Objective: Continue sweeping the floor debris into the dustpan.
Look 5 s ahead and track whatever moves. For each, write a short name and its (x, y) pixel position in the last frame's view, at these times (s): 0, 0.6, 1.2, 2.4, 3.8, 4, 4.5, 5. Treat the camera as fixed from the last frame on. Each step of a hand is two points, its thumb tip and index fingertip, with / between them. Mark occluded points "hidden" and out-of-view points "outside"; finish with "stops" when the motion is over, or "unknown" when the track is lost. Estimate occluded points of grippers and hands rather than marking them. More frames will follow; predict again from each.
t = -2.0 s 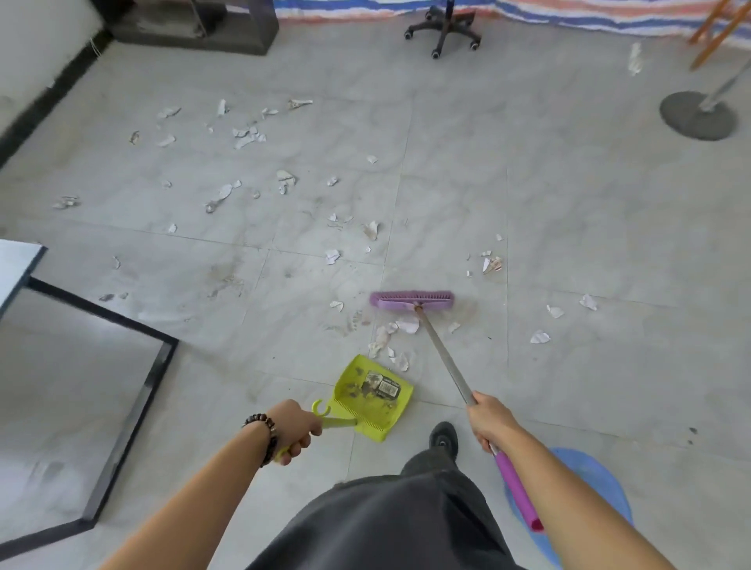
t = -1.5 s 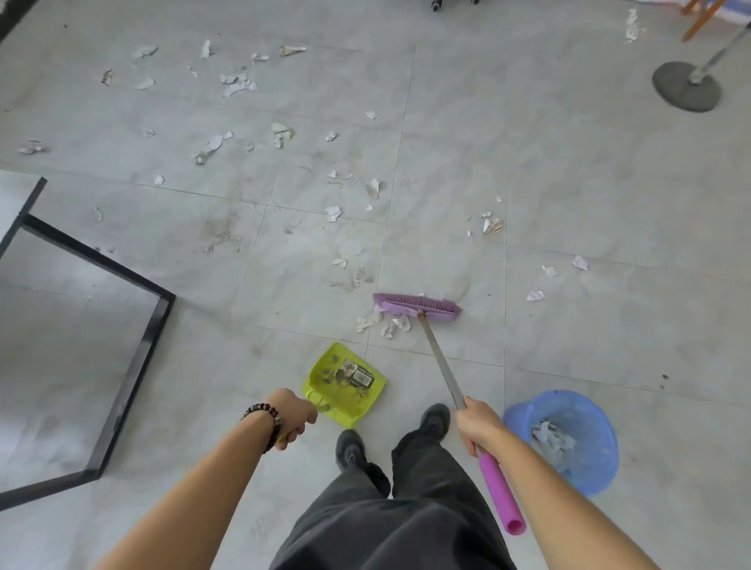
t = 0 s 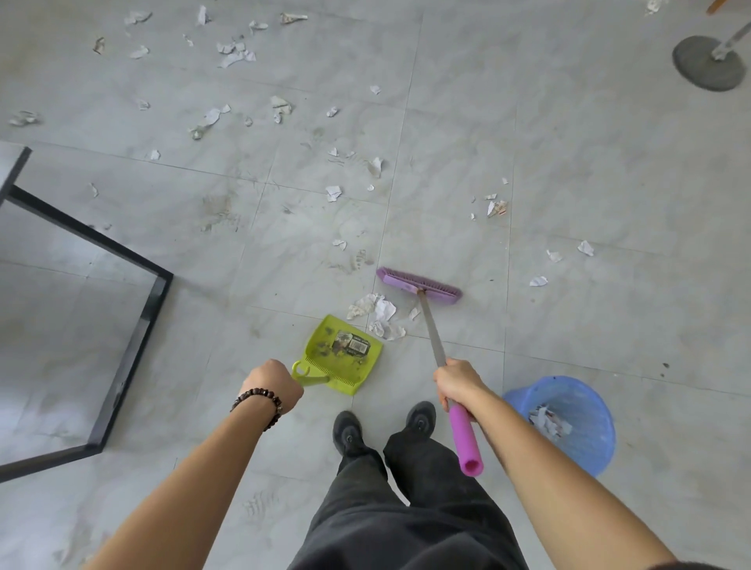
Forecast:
purple broom: (434, 336) (421, 350) (424, 392) (425, 192) (385, 205) (380, 232) (386, 227) (364, 250)
lime green long-handled dustpan: (339, 356) (336, 365) (327, 382) (345, 256) (319, 233) (320, 233) (315, 241) (304, 267)
pile of white paper scraps: (378, 315) (340, 354) (336, 371) (342, 257) (320, 237) (321, 237) (321, 245) (315, 269)
left hand: (285, 390)/(283, 393) (280, 388)/(279, 391) (251, 405)/(256, 407) (293, 291)/(291, 290) (277, 269)/(274, 268) (278, 269)/(274, 265) (273, 268)/(271, 261) (252, 285)/(249, 286)
right hand: (445, 385)/(436, 379) (454, 380)/(446, 359) (429, 444)/(422, 440) (441, 239)/(432, 230) (398, 237)/(398, 254) (396, 279)/(394, 283) (414, 249)/(419, 256) (382, 291)/(377, 296)

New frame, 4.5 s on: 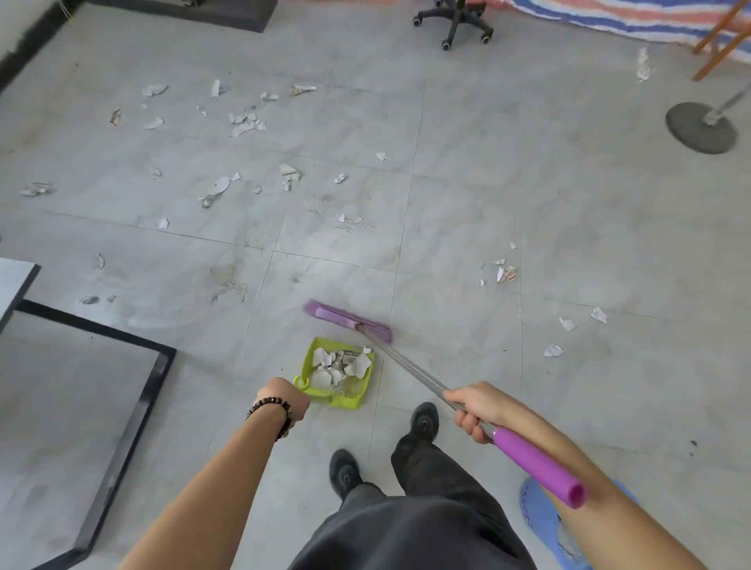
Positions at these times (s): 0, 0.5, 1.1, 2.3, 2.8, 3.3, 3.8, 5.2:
purple broom: (413, 369) (389, 394) (482, 394) (737, 376) (737, 371) (706, 382) (725, 290) (665, 269)
lime green long-handled dustpan: (336, 375) (323, 404) (384, 363) (655, 328) (649, 320) (635, 316) (610, 277) (560, 255)
pile of white paper scraps: (339, 367) (331, 396) (389, 358) (661, 327) (655, 320) (639, 318) (614, 273) (562, 255)
left hand: (291, 407)/(289, 405) (267, 431)/(264, 432) (331, 386)/(333, 388) (609, 316)/(608, 315) (603, 304)/(605, 308) (594, 300)/(600, 301) (561, 266)/(558, 272) (507, 251)/(509, 255)
right hand: (445, 395)/(451, 409) (410, 443)/(407, 455) (508, 421)/(506, 431) (731, 426)/(723, 424) (717, 401)/(727, 405) (718, 423)/(738, 426) (730, 320)/(737, 321) (673, 293)/(683, 295)

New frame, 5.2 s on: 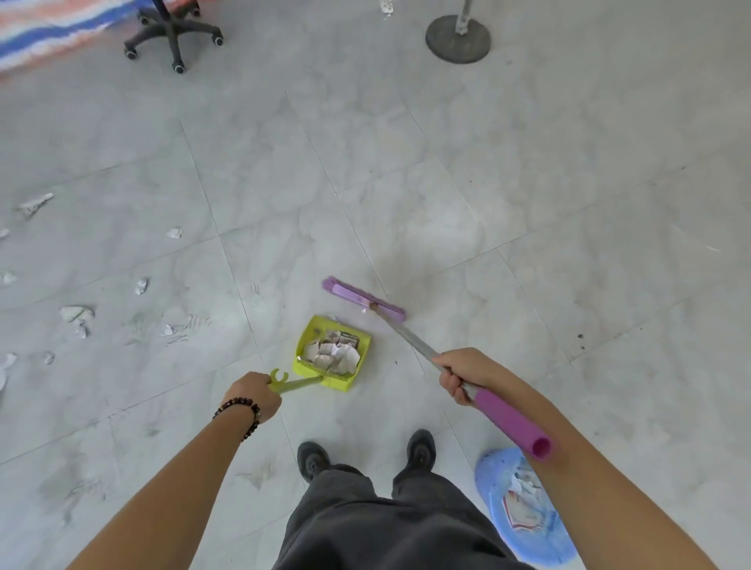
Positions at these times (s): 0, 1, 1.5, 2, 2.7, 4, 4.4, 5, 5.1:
purple broom: (415, 342) (412, 411) (372, 406) (348, 414) (300, 420) (78, 297) (24, 203) (20, 282) (9, 283)
lime green long-handled dustpan: (330, 355) (322, 420) (309, 424) (296, 436) (219, 460) (29, 389) outside outside outside
pile of white paper scraps: (332, 353) (324, 415) (311, 423) (297, 429) (218, 455) (31, 382) outside outside outside
left hand: (265, 398)/(271, 400) (266, 463)/(272, 466) (251, 476)/(260, 480) (231, 487)/(240, 485) (187, 530)/(189, 529) (7, 470)/(17, 465) outside outside outside
right hand: (435, 364)/(439, 370) (450, 431)/(448, 430) (392, 449)/(385, 456) (377, 426)/(379, 427) (346, 460)/(335, 461) (121, 322)/(113, 317) (46, 218)/(44, 225) (54, 279)/(48, 280) (44, 281)/(38, 284)

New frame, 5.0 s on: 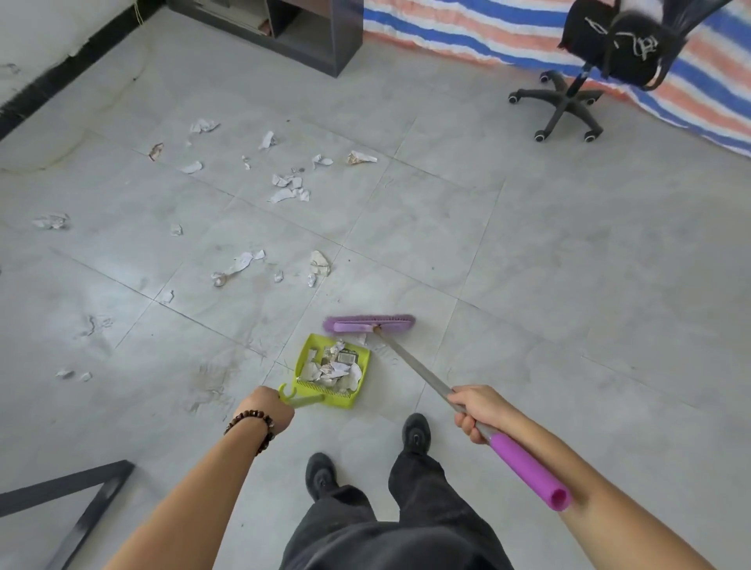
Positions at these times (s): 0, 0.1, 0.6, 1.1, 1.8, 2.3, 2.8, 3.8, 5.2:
purple broom: (422, 371) (418, 370) (399, 385) (413, 366) (353, 225) (288, 260) (210, 206) (255, 216) (221, 258)
lime green long-handled dustpan: (330, 373) (328, 382) (325, 398) (337, 395) (276, 302) (221, 275) (182, 267) (173, 272) (172, 307)
pile of white paper scraps: (333, 368) (330, 379) (327, 395) (340, 392) (278, 298) (223, 271) (185, 260) (176, 266) (174, 303)
left hand: (273, 414)/(280, 419) (265, 423)/(273, 426) (262, 450)/(273, 452) (261, 456)/(272, 453) (229, 355)/(239, 351) (194, 313)/(205, 315) (144, 320)/(156, 319) (132, 326)/(152, 327) (116, 342)/(126, 345)
right hand: (453, 402)/(447, 399) (448, 402)/(442, 402) (417, 433)/(404, 435) (436, 380)/(441, 384) (361, 252)/(361, 255) (308, 295)/(302, 294) (230, 220)/(226, 217) (287, 230)/(281, 236) (253, 267)/(249, 268)

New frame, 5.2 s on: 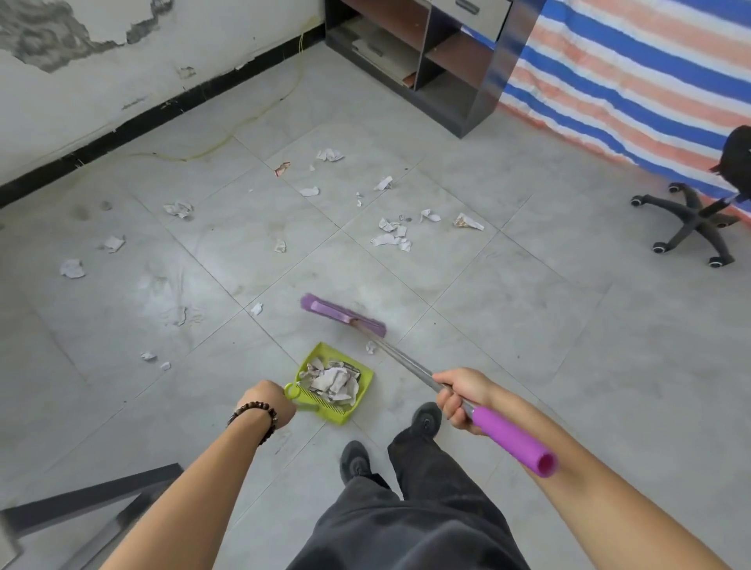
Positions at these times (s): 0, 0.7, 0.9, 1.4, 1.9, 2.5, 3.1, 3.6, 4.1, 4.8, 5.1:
purple broom: (408, 363) (393, 368) (358, 332) (297, 277) (286, 247) (124, 260) (113, 291) (34, 300) (128, 271) (147, 317) (220, 327)
lime green long-handled dustpan: (331, 385) (323, 390) (300, 383) (250, 344) (244, 334) (120, 355) (56, 384) (58, 384) (97, 342) (182, 385) (242, 421)
pile of white paper scraps: (333, 382) (326, 386) (300, 378) (249, 339) (242, 331) (116, 353) (61, 383) (53, 383) (90, 340) (177, 387) (236, 420)
left hand: (276, 411)/(282, 416) (268, 415)/(274, 419) (251, 432)/(255, 435) (237, 412)/(244, 405) (235, 382)/(239, 380) (116, 425)/(130, 411) (64, 410)/(78, 408) (79, 413)/(93, 410) (85, 407)/(102, 398) (230, 459)/(222, 448) (274, 512)/(274, 499)
right hand: (434, 381)/(443, 391) (422, 372)/(428, 381) (383, 344)/(388, 353) (323, 295)/(316, 302) (312, 241)/(314, 228) (149, 270)/(147, 267) (135, 267)/(136, 263) (75, 299)/(65, 296) (160, 251)/(158, 258) (188, 288)/(185, 300) (259, 298)/(255, 306)

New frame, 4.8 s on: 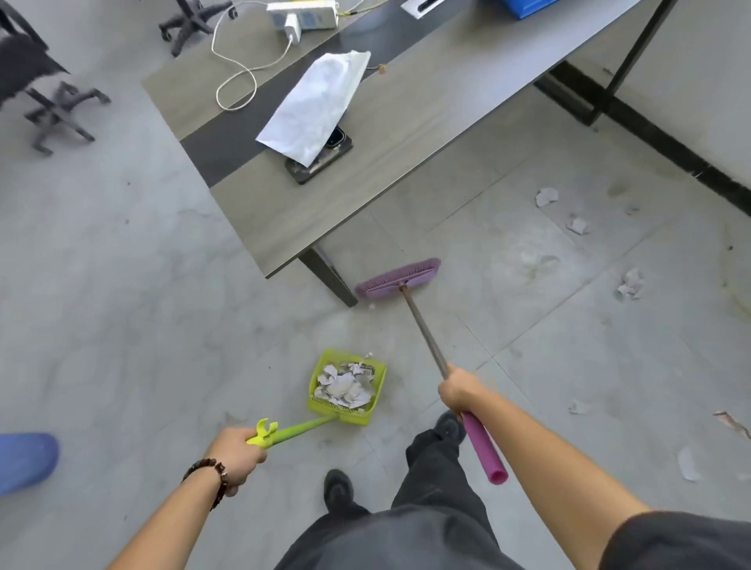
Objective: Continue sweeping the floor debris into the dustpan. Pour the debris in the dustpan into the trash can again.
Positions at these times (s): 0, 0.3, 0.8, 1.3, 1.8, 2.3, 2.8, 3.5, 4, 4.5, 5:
purple broom: (429, 341) (402, 425) (303, 556) outside outside outside outside outside outside outside outside
lime green long-handled dustpan: (345, 390) (302, 447) (222, 539) (210, 559) (218, 569) outside outside outside outside outside outside
pile of white paper scraps: (345, 385) (304, 441) (224, 533) (211, 557) (219, 569) outside outside outside outside outside outside
left hand: (252, 459)/(272, 441) (208, 490)/(227, 480) outside outside outside outside outside outside outside outside outside
right hand: (455, 387)/(450, 373) (425, 484)/(426, 463) outside outside outside outside outside outside outside outside outside

